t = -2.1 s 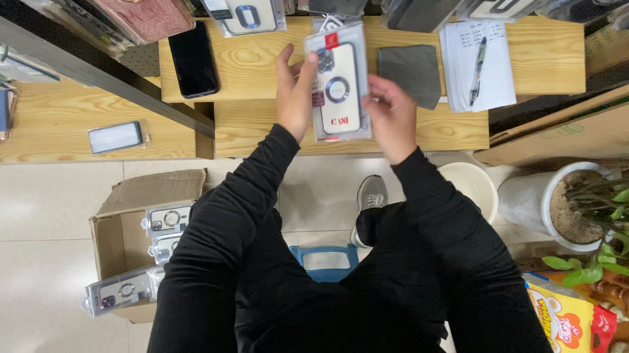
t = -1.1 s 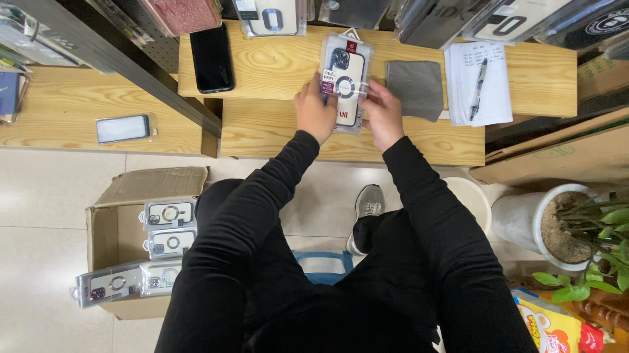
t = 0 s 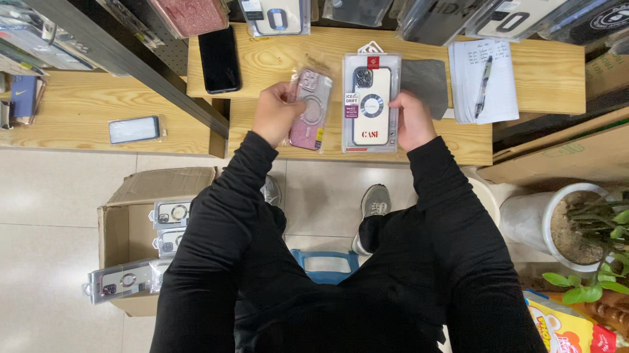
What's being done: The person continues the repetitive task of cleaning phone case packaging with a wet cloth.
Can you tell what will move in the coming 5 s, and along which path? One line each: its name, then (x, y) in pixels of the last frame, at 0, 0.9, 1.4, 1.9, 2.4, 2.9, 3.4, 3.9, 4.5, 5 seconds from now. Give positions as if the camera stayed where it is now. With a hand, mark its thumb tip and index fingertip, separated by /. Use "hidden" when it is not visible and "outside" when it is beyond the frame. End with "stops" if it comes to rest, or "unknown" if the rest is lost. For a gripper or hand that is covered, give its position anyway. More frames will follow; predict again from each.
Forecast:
blue-rimmed phone case in clear CASE box: (371, 103) hidden hidden hidden hidden hidden (359, 94) (363, 99) hidden hidden
pink glitter phone case in plastic sleeve: (311, 109) (354, 60) (353, 65) (352, 67) (353, 68) (346, 77) (340, 98) (343, 103) (372, 116) (366, 126)
left hand: (305, 111)/(307, 98) (344, 76)/(323, 26) (346, 72)/(323, 36) (345, 73)/(323, 38) (341, 75)/(322, 46) (336, 73)/(327, 49) (336, 74)/(348, 63) (336, 84)/(343, 83) (286, 51)/(273, 51) (277, 40)/(265, 14)
right hand: (388, 109)/(390, 97) (360, 77)/(376, 50) (359, 78)/(375, 52) (358, 79)/(380, 50) (359, 81)/(380, 53) (356, 87)/(371, 62) (337, 124)/(370, 83) (343, 122)/(369, 90) (390, 130)/(395, 108) (383, 142)/(388, 114)

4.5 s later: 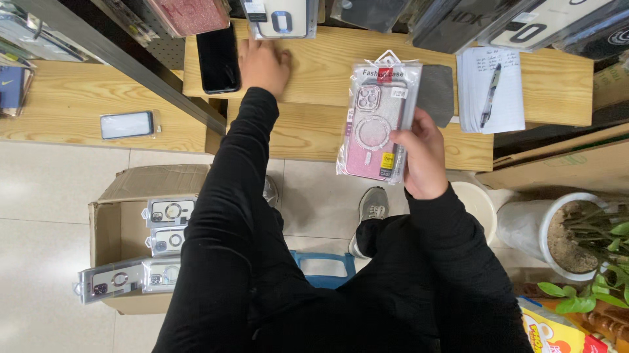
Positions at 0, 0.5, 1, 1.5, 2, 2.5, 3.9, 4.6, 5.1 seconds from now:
blue-rimmed phone case in clear CASE box: hidden hidden hidden hidden hidden hidden (368, 133) (381, 133) hidden
pink glitter phone case in plastic sleeve: (376, 124) (370, 134) (367, 133) (367, 135) (364, 148) (390, 138) (398, 139) (410, 134) (368, 196)
yellow rubber band: hidden hidden hidden hidden hidden (248, 55) (349, 135) hidden hidden
left hand: (288, 51)/(274, 50) (279, 39)/(267, 11) (278, 53)/(278, 45) (255, 43)/(260, 36) (269, 55)/(279, 55) (273, 55)/(277, 46) (350, 127)/(361, 103) (346, 129)/(351, 106) (355, 119)/(329, 130)
right hand: (394, 140)/(400, 116) (387, 151)/(393, 122) (383, 149)/(386, 124) (384, 149)/(385, 124) (388, 162)/(379, 129) (409, 155)/(398, 117) (417, 152)/(396, 121) (429, 146)/(404, 125) (388, 196)/(353, 163)

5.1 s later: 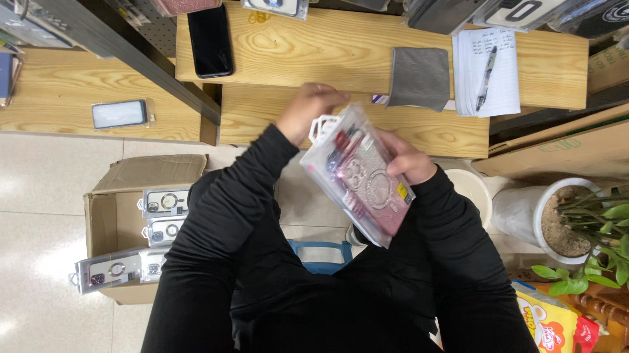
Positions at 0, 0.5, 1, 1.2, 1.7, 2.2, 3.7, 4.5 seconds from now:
pink glitter phone case in plastic sleeve: (366, 178) (360, 150) (391, 103) (371, 105) (327, 88) (344, 119) (333, 51) (333, 51)
left hand: (352, 102)/(326, 113) (342, 82)/(298, 102) (373, 123)/(355, 83) (365, 116)/(356, 82) (314, 91)/(321, 72) (329, 112)/(349, 109) (298, 53)/(287, 34) (310, 127)/(314, 122)
right hand: (385, 177)/(350, 146) (377, 152)/(358, 126) (401, 125)/(410, 89) (382, 127)/(415, 69) (388, 126)/(387, 99) (465, 79)/(481, 59) (303, 151)/(302, 135) (318, 147)/(307, 117)

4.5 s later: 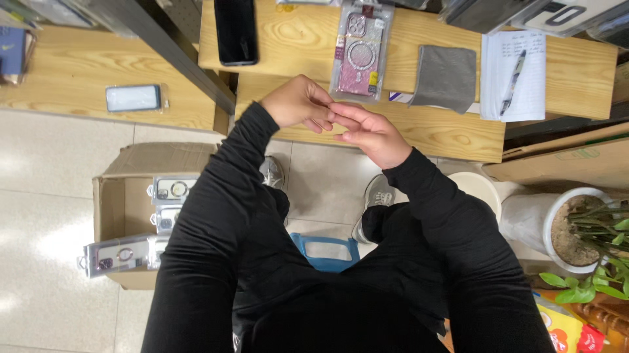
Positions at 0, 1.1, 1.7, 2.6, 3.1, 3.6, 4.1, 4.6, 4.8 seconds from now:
white notebook with handwriting: (513, 76) (513, 76) (540, 91) (363, 102) (374, 120) (389, 142) (386, 137) (392, 142) (397, 149)
ballpoint pen: (513, 82) hidden hidden hidden (479, 92) (450, 110) (446, 115) (436, 147) (420, 159)
left hand: (336, 122)/(339, 117) (326, 61)/(321, 52) (366, 141)/(365, 126) (356, 128)/(331, 85) (370, 137)/(340, 82) (383, 159)/(362, 99) (379, 159)/(357, 99) (383, 164)/(366, 105) (387, 170)/(371, 110)
right hand: (343, 143)/(333, 112) (575, 107)/(571, 113) (565, 108)/(569, 119) (385, 115)/(390, 119) (423, 112)/(474, 79) (391, 144)/(445, 97) (387, 150)/(437, 108) (434, 165)/(414, 155) (401, 154)/(400, 133)

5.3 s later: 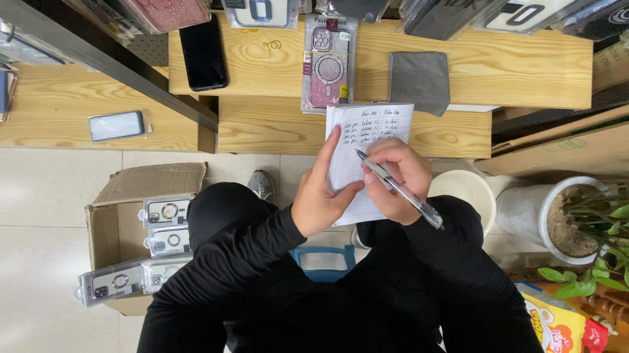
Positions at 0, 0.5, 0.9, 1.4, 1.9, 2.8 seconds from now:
right hand: (362, 172)/(370, 167) (363, 165)/(367, 173) (359, 165)/(363, 173) (363, 164)/(368, 174) stops

